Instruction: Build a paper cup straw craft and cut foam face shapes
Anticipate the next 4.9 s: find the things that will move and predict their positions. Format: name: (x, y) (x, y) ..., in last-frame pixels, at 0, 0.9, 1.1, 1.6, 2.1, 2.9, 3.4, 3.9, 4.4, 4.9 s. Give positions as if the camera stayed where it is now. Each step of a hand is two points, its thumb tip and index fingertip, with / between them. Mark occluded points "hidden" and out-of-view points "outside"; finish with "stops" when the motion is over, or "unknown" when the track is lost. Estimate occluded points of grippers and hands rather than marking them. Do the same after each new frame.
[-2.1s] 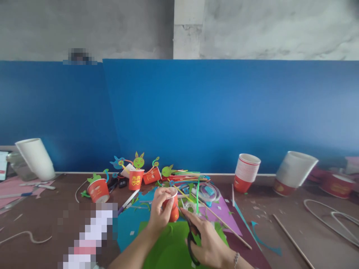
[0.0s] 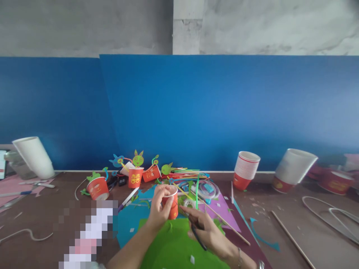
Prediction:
black-handled scissors: (195, 226) (193, 225) (192, 226) (193, 225) (194, 225) (192, 236) (192, 235) (195, 220) (201, 215) (200, 220)
right hand: (189, 234)/(177, 209) (198, 234)/(181, 213) (197, 236)/(182, 220) (197, 235)/(182, 218) (198, 235)/(184, 221) (196, 239)/(181, 208) (195, 239)/(181, 210) (191, 225)/(182, 214) (194, 209)/(184, 213) (189, 218)/(179, 213)

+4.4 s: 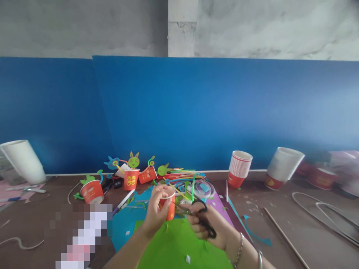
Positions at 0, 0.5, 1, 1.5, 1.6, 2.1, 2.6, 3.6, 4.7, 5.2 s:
red paper cup: (169, 204) (170, 205) (170, 204) (171, 196) (169, 195) (167, 195) (170, 194) (171, 193) (166, 190) (177, 207)
black-handled scissors: (196, 214) (195, 219) (186, 232) (188, 224) (189, 219) (200, 214) (193, 220) (195, 215) (202, 209) (192, 202)
left hand: (169, 197)/(168, 203) (171, 199)/(170, 204) (171, 200)/(171, 201) (175, 202)/(165, 183) (175, 202)/(165, 183) (172, 200)/(163, 184) (174, 201)/(165, 184) (175, 200)/(164, 186) (166, 191)/(162, 184) (171, 196)/(176, 193)
right hand: (190, 208)/(180, 213) (184, 218)/(174, 213) (190, 237)/(176, 208) (191, 230)/(177, 202) (186, 225)/(176, 207) (191, 214)/(182, 208) (192, 227)/(180, 202) (191, 219)/(181, 202) (196, 206)/(183, 200) (189, 208)/(188, 182)

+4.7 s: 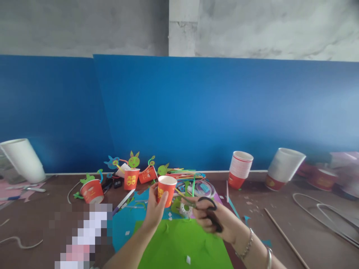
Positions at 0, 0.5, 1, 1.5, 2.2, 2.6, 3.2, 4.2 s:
red paper cup: (166, 191) (178, 207) (178, 201) (170, 197) (162, 195) (163, 194) (161, 191) (169, 196)
black-handled scissors: (203, 209) (193, 202) (191, 202) (196, 200) (183, 238) stops
wooden stick: hidden hidden hidden hidden hidden (205, 207) (190, 226) (195, 232)
left hand: (166, 191)/(162, 184) (172, 196)/(176, 193) (184, 209)/(177, 190) (177, 201)/(169, 187) (163, 191)/(160, 183) (171, 194)/(160, 184) (171, 194)/(159, 183) (176, 201)/(164, 185)
right hand: (196, 206)/(183, 200) (190, 209)/(188, 182) (190, 213)/(186, 183) (193, 206)/(192, 178) (194, 241)/(183, 235) (218, 215)/(211, 214) (194, 234)/(195, 243) (183, 217)/(180, 223)

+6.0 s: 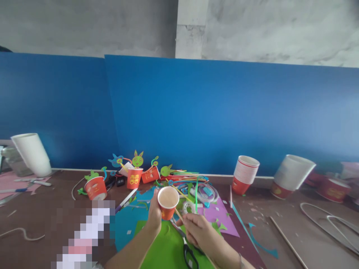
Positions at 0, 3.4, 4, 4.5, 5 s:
red paper cup: (168, 203) (170, 205) (171, 204) (172, 204) (174, 198)
wooden stick: (181, 217) (180, 218) (182, 216) (180, 216) (198, 243)
right hand: (178, 215)/(178, 228) (179, 219)/(177, 233) (178, 219)/(179, 234) (179, 219)/(182, 235) (182, 216)/(181, 227)

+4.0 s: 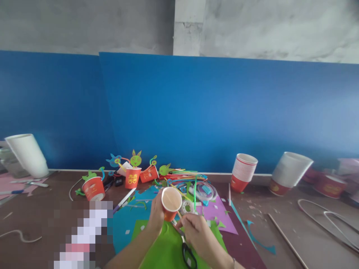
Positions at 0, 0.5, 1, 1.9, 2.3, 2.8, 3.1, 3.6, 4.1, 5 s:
red paper cup: (170, 204) (171, 203) (173, 197) (165, 191) (166, 191) (180, 204) (180, 204) (182, 206) (181, 207) (186, 212)
black-handled scissors: (186, 247) (186, 247) (186, 247) (182, 237) (204, 241) (188, 212) (194, 210) (191, 216) (191, 219) (197, 217)
wooden stick: (179, 215) (178, 216) (195, 242) (258, 242) stops
right hand: (177, 218)/(177, 233) (177, 218)/(180, 234) (180, 215)/(179, 226) (196, 250)/(178, 229) (211, 239)/(186, 216) (194, 212)/(182, 202) (196, 217)/(185, 199) (200, 216)/(184, 201) (199, 216)/(184, 201) (201, 216)/(184, 206)

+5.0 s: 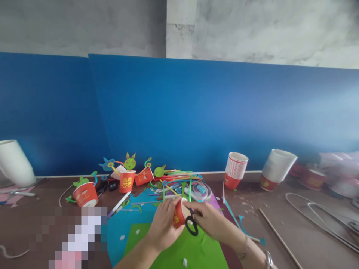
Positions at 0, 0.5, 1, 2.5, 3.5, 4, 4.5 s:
red paper cup: (181, 212) (172, 201) (161, 194) (178, 207) (175, 203) (191, 224) (169, 208)
black-handled scissors: (191, 217) (197, 220) (182, 246) stops
wooden stick: (251, 238) (251, 238) (251, 238) (194, 221) (188, 216) (189, 220) (187, 198)
left hand: (182, 220)/(184, 199) (172, 207)/(170, 191) (168, 197)/(158, 187) (178, 217)/(173, 195) (177, 210)/(173, 193) (194, 240)/(188, 206) (182, 214)/(176, 201)
right hand: (195, 216)/(179, 207) (204, 218)/(184, 206) (204, 230)/(194, 226) (187, 216)/(187, 222) (194, 224)/(192, 218) (195, 188)/(198, 205) unknown

